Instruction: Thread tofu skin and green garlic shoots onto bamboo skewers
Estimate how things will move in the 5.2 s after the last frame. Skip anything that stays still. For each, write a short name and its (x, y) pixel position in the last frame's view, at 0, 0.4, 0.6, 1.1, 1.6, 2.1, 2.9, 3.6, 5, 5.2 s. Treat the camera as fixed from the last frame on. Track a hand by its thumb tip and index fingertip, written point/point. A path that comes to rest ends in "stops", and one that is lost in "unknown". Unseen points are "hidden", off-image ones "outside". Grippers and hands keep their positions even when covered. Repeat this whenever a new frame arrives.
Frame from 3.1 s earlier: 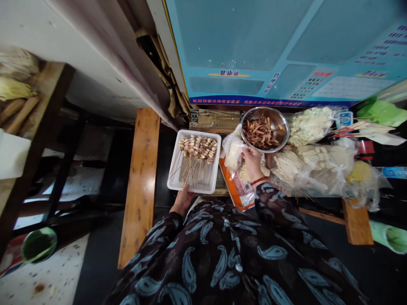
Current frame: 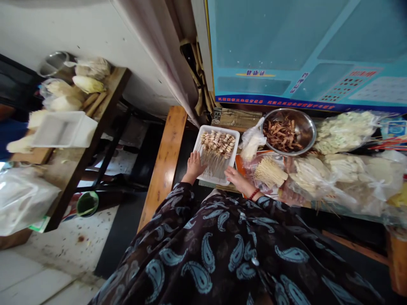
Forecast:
skewer of pale food chunks: hidden hidden hidden (204, 144) (212, 131) (230, 129) (228, 142) (227, 147) (208, 150) (207, 147)
left hand: (207, 164)/(200, 152) (212, 168)/(207, 156) (205, 159)/(201, 151) (205, 144)/(205, 145) (215, 144)/(216, 145) (227, 145)/(230, 140) (221, 144)/(222, 135) (204, 141)/(215, 131) (195, 145)/(199, 142) (193, 142)/(200, 135)
right hand: (223, 171)/(224, 165) (219, 171)/(220, 166) (221, 174)/(222, 168) (228, 176)/(227, 170) (223, 162)/(221, 160) (243, 168)/(241, 166) (248, 178)/(245, 176) (254, 181)/(250, 179) (241, 178)/(236, 178) (240, 177)/(236, 177)

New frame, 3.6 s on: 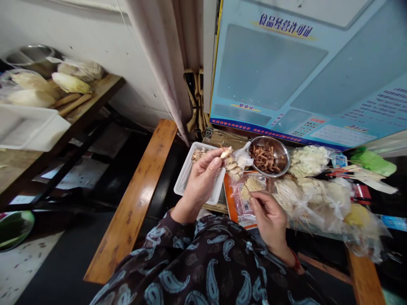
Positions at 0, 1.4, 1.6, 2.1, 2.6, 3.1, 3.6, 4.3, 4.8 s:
skewer of pale food chunks: (232, 166) (213, 168) (212, 165) (232, 153) (232, 153) (231, 153) (234, 153) stops
left hand: (219, 160)/(226, 151) (206, 162)/(208, 159) (204, 158)/(208, 153) (196, 169)/(197, 169) (201, 171)/(200, 170) (202, 170)/(203, 169) (204, 167)/(204, 167) (213, 174)/(211, 175) (212, 175)/(213, 178)
right hand: (252, 199)/(249, 197) (241, 196)/(236, 196) (239, 195)/(234, 195) (243, 191)/(240, 189) (243, 190)/(241, 188) (242, 189)/(239, 188) (244, 188)/(241, 188) (246, 188)/(242, 188) (248, 190)/(244, 190)

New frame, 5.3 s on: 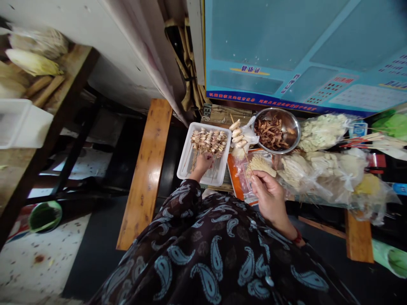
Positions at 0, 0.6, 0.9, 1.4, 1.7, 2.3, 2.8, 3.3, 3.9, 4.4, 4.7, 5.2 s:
skewer of pale food chunks: (238, 136) (240, 133) (240, 129) (235, 132) (236, 133) (235, 134) (234, 132) (232, 132) (241, 129) (245, 125) (249, 125) (252, 133)
skewer of pale food chunks: hidden hidden hidden hidden hidden hidden hidden hidden (197, 142) (223, 122) (236, 125) (239, 130)
small bunch of loaded skewers: hidden (218, 132) (222, 118) (212, 140) hidden hidden hidden hidden hidden hidden hidden hidden
left hand: (214, 159)/(214, 161) (215, 159)/(215, 161) (220, 156)/(220, 158) (212, 158)/(212, 160) (208, 158)/(210, 160) (201, 151)/(202, 150) (216, 128)/(221, 129) (195, 145)/(195, 148) (198, 166)/(201, 165) (219, 172)/(219, 170) (232, 176)/(232, 175) (243, 178)/(241, 178)
right hand: (253, 177)/(248, 176) (250, 171)/(247, 170) (250, 170)/(246, 168) (246, 171)/(243, 169) (247, 171)/(244, 169) (246, 172)/(243, 171) (247, 171)/(244, 169) (247, 170)/(242, 169) (251, 170)/(247, 167) (249, 173)/(245, 169) (245, 173)/(242, 170) (244, 176)/(241, 173)

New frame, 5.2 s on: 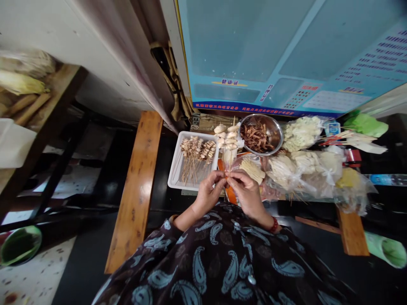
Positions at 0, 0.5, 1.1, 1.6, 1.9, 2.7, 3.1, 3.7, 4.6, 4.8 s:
skewer of pale food chunks: (232, 138) (246, 144) (254, 146) (249, 148) (255, 149) (378, 244) outside outside (301, 229) (279, 214)
skewer of pale food chunks: (221, 136) (233, 145) (242, 149) (237, 151) (241, 153) (391, 254) outside outside (281, 251) (263, 228)
left hand: (227, 180)/(226, 181) (235, 185)/(233, 186) (238, 189)/(235, 192) (235, 189)/(232, 192) (238, 190)/(234, 191) outside/(397, 251) outside unknown
right hand: (228, 179)/(226, 176) (235, 183)/(234, 182) (237, 182)/(236, 182) (233, 182)/(230, 180) (237, 180)/(235, 182) (357, 284)/(346, 275) outside outside (284, 291)/(271, 269) (271, 271)/(262, 256)

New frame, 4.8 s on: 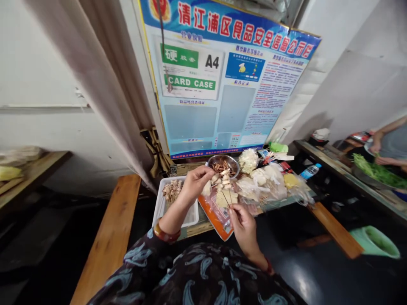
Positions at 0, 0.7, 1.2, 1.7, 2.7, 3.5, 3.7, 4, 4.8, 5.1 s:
skewer of pale food chunks: (226, 180) (270, 187) (239, 185) (276, 184) (259, 198) (200, 183) (192, 186) (176, 187) hidden hidden
skewer of pale food chunks: (216, 180) (264, 186) (235, 186) (272, 182) (256, 203) (196, 186) (186, 185) (171, 186) hidden hidden
left hand: (216, 172)/(215, 178) (270, 196)/(267, 197) (243, 194)/(243, 197) (290, 200)/(283, 198) (276, 220)/(276, 224) (206, 198)/(211, 203) (197, 197)/(201, 205) (181, 199)/(184, 204) (166, 205)/(167, 205) (181, 196)/(182, 198)
right hand: (233, 210)/(229, 210) (276, 215)/(272, 216) (249, 213)/(242, 212) (281, 211)/(275, 209) (268, 232)/(261, 229) (208, 209)/(207, 210) (199, 210)/(199, 211) (183, 212)/(183, 216) (189, 199)/(192, 204) (185, 197)/(186, 201)

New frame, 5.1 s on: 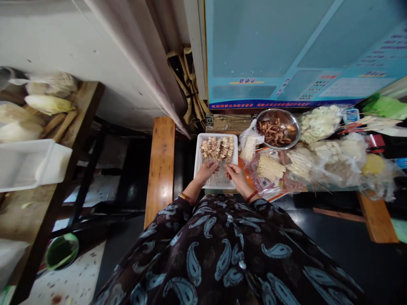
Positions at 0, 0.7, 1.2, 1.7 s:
bunch of mushroom skewers: (210, 149) (201, 143) (195, 152) (201, 149)
left hand: (220, 163)/(220, 164) (209, 159)/(208, 162) (203, 169)/(203, 173) (208, 167)/(207, 171)
right hand: (226, 167)/(225, 168) (224, 162)/(223, 164) (219, 156)/(218, 156) (217, 154)/(217, 157)

